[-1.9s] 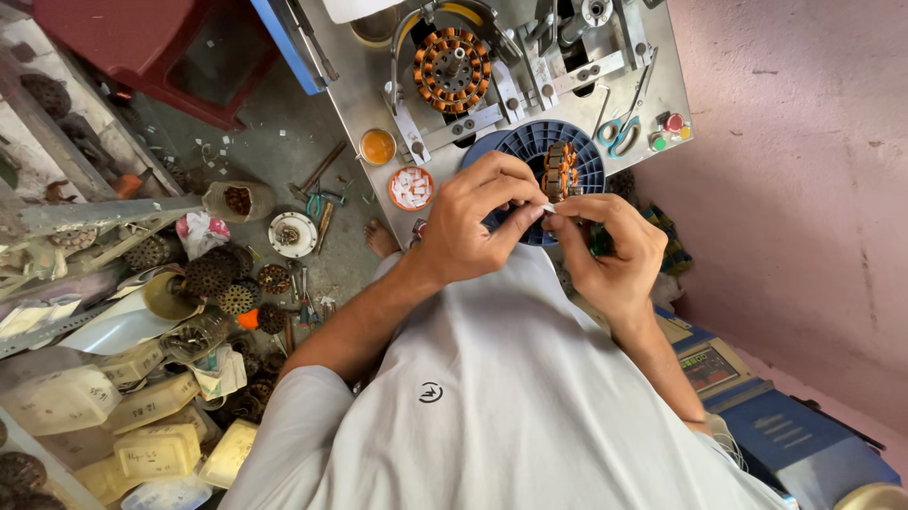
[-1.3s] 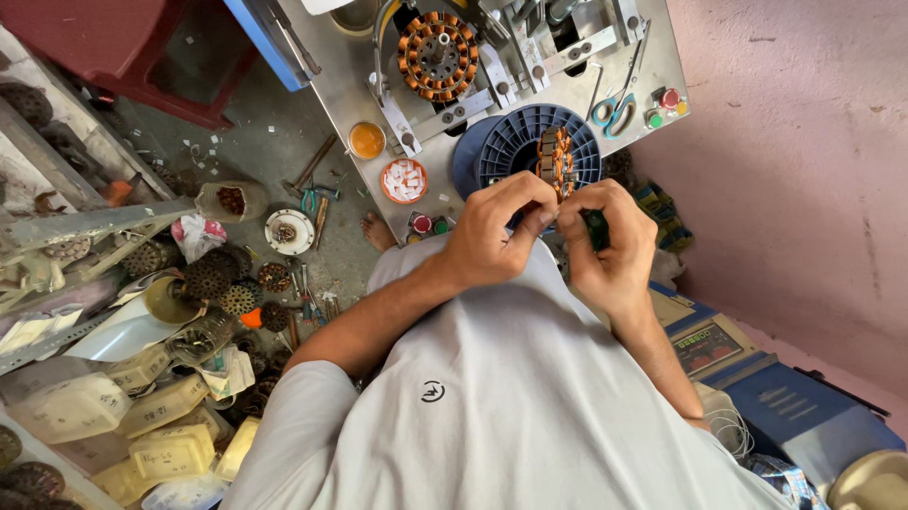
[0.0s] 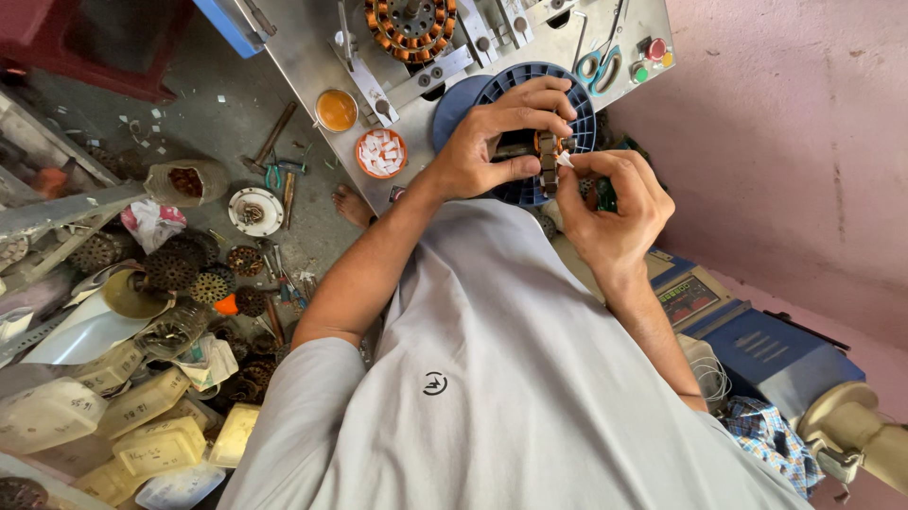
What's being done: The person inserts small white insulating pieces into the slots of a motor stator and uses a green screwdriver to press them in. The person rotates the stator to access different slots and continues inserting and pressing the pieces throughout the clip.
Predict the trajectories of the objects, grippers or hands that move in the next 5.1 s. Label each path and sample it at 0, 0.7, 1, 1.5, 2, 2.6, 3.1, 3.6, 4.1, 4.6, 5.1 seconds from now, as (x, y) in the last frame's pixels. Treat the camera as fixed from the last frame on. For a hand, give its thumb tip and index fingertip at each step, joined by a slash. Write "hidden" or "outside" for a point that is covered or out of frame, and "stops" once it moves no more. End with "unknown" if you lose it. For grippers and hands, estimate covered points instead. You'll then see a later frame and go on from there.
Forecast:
copper-wound motor stator with shaft: (550, 156) (553, 165) (558, 174) (558, 174) (549, 175) (554, 163) (555, 156) (550, 169) stops
green-handled screwdriver: (603, 195) (599, 186) (605, 167) (629, 146) (615, 145) (623, 146) (657, 150) (650, 189) (608, 218) (591, 222) (665, 175)
left hand: (540, 174)/(563, 136) (549, 168)/(573, 141) (557, 172)/(577, 142) (556, 191)/(581, 145) (550, 197)/(574, 139) (548, 198)/(574, 120) (574, 208)/(570, 128) (570, 208)/(564, 136) (536, 180)/(557, 130) (537, 183)/(557, 149) (533, 171)/(560, 143)
right hand: (568, 164)/(580, 161) (571, 169)/(575, 165) (575, 169)/(583, 156) (578, 173)/(585, 158) (566, 180)/(575, 161) (573, 178)/(585, 136) (673, 140)/(686, 119) (603, 180)/(702, 171) (573, 199)/(645, 222) (563, 200)/(610, 246) (613, 155)/(698, 150)

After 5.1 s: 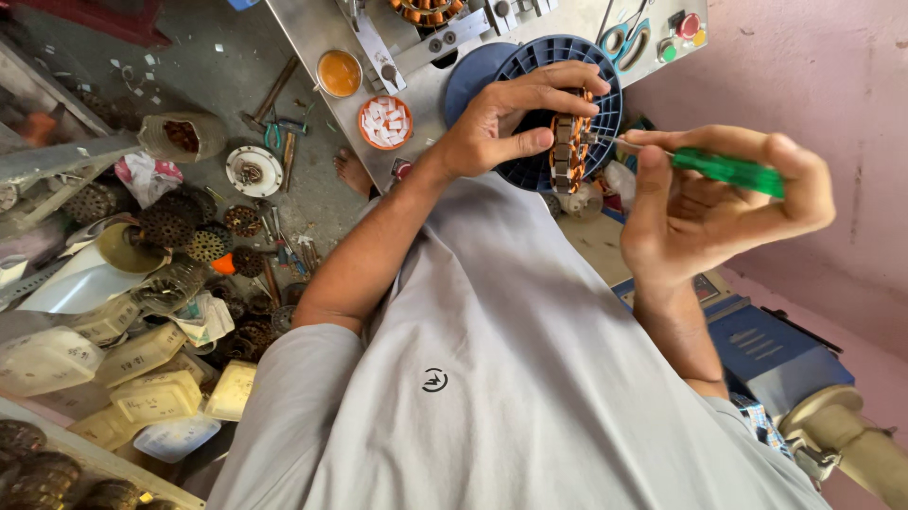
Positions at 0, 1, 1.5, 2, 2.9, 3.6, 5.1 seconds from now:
copper-wound motor stator with shaft: (570, 144) (561, 144) (575, 124) stops
green-handled screwdriver: (704, 164) (648, 118) (667, 211) (699, 364) (591, 173) (601, 175) (593, 174)
small white insulating piece: hidden hidden hidden hidden (492, 118) (545, 146) (549, 146)
left hand: (555, 146)/(588, 116) (564, 141)/(594, 112) (429, 129)/(427, 117) (422, 136)/(428, 118) (483, 112)/(487, 109) (540, 146)/(530, 136) (538, 151)/(535, 142)
right hand: (647, 136)/(749, 139) (607, 116)/(691, 65) (832, 319)/(772, 305) outside/(847, 493) (538, 160)/(552, 132) (551, 152)/(563, 142) (550, 151)/(563, 146)

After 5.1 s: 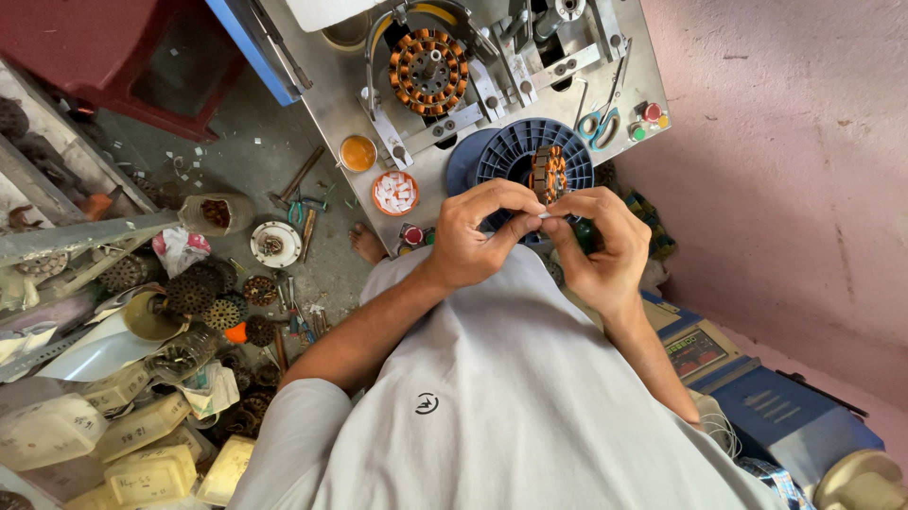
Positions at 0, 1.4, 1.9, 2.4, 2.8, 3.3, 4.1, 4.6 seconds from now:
copper-wound motor stator with shaft: (548, 173) (535, 194) (531, 199) (529, 201) (532, 205) (528, 203) (521, 199) (521, 203)
green-handled screwdriver: (586, 235) hidden hidden (579, 230) (586, 208) (608, 193) (613, 172) (588, 170)
left hand: (538, 217)/(534, 209) (539, 219)/(555, 189) (542, 214)/(555, 192) (543, 210)/(553, 191) (542, 211)/(555, 190) (537, 227)/(557, 179) (533, 223)/(548, 176) (531, 221)/(547, 177)
right hand: (548, 217)/(559, 212) (557, 214)/(562, 212) (559, 219)/(555, 214) (557, 216)/(558, 211) (558, 211)/(559, 198) (557, 210)/(559, 196) (602, 158)/(619, 126) (559, 189)/(612, 139)

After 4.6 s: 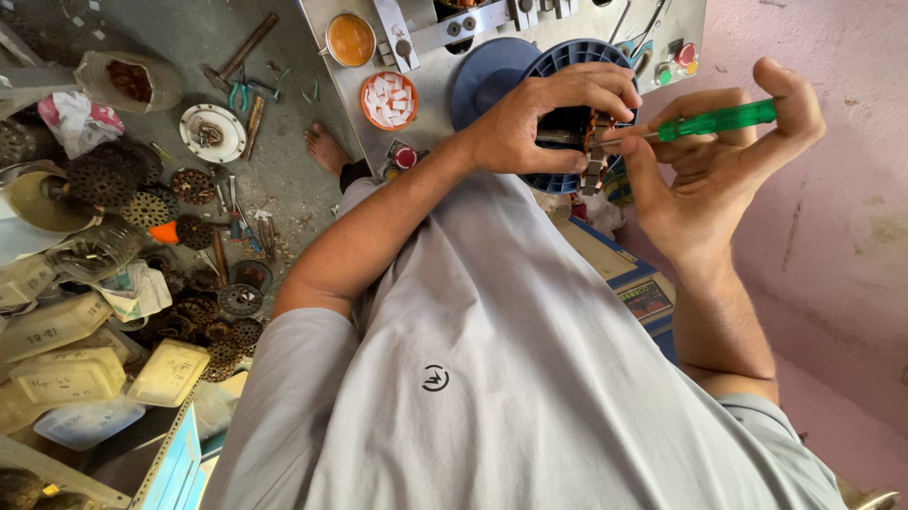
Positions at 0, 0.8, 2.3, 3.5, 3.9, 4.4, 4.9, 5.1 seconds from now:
copper-wound motor stator with shaft: (597, 153) (591, 132) (598, 159) (593, 164) (600, 147) (593, 145) (605, 126) (602, 129)
green-handled screwdriver: (691, 126) hidden (737, 197) (648, 193) (705, 160) (608, 185) (624, 155) (610, 158)
left hand: (582, 169)/(620, 121) (583, 174)/(623, 121) (578, 162)/(620, 132) (584, 160)/(607, 140) (557, 136)/(586, 103) (373, 119)/(369, 106) (401, 107)/(396, 99) (404, 104)/(401, 98)
right hand: (634, 140)/(752, 94) (583, 165)/(583, 136) (669, 166)/(803, 177) (613, 164)/(690, 166) (691, 146)/(688, 132) (541, 184)/(603, 145) (556, 172)/(609, 128) (547, 173)/(604, 126)

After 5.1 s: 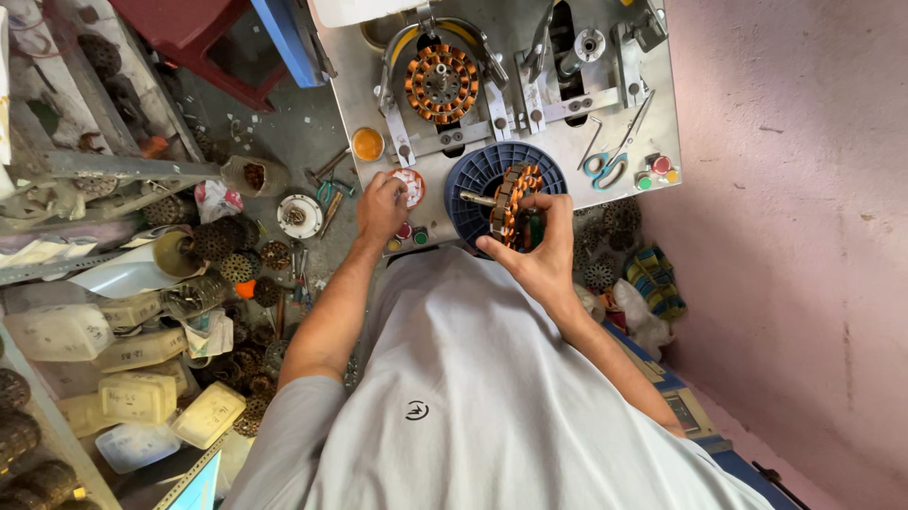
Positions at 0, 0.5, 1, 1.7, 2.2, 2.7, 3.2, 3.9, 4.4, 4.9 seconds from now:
copper-wound motor stator with shaft: (514, 204) (514, 206) (498, 195) (498, 195) (498, 195) (498, 195) (491, 208) (491, 210) (488, 218) (490, 208)
green-handled screwdriver: (535, 231) (569, 242) (493, 256) (504, 256) (531, 264) (525, 278) (536, 259) (528, 253) (552, 220) (571, 212)
small white insulating piece: hidden hidden (454, 222) (467, 236) (486, 238) (494, 249) (514, 221) (514, 219) (519, 220) (523, 222)
left hand: (408, 194)/(405, 189) (406, 191)/(402, 186) (445, 217)/(444, 212) (460, 231)/(457, 228) (476, 243)/(481, 225) (490, 248)/(486, 241) (493, 221)/(530, 191) (502, 222)/(526, 205) (510, 216)/(530, 203) (501, 234)/(532, 196)
right hand: (482, 240)/(527, 205) (524, 223)/(555, 206) (462, 232)/(465, 219) (478, 235)/(483, 231) (499, 243)/(507, 239) (497, 252)/(506, 252) (520, 227)/(527, 223) (519, 228)/(520, 225) (523, 222)/(531, 216) (530, 219)/(537, 213)

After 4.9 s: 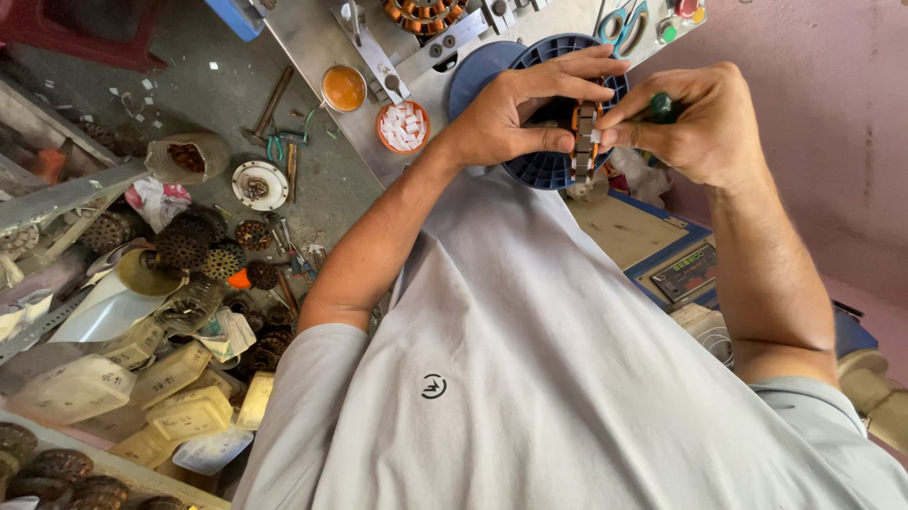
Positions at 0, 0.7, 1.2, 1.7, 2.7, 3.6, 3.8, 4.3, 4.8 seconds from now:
green-handled screwdriver: (660, 109) (647, 96) (647, 99) (705, 112) (650, 220) (703, 171) (699, 144) (674, 82) (709, 174)
left hand: (576, 158)/(609, 103) (571, 153)/(604, 97) (581, 155)/(614, 58) (596, 182)/(611, 96) (580, 152)/(600, 116) (575, 140)/(603, 108) (580, 139)/(603, 109) (584, 139)/(603, 112) (566, 137)/(582, 86)
right hand: (604, 131)/(613, 121) (594, 129)/(605, 114) (600, 124)/(621, 73) (725, 100)/(757, 77) (616, 184)/(685, 229) (652, 148)/(746, 162) (649, 124)/(745, 125) (634, 103)/(702, 62) (665, 142)/(758, 171)

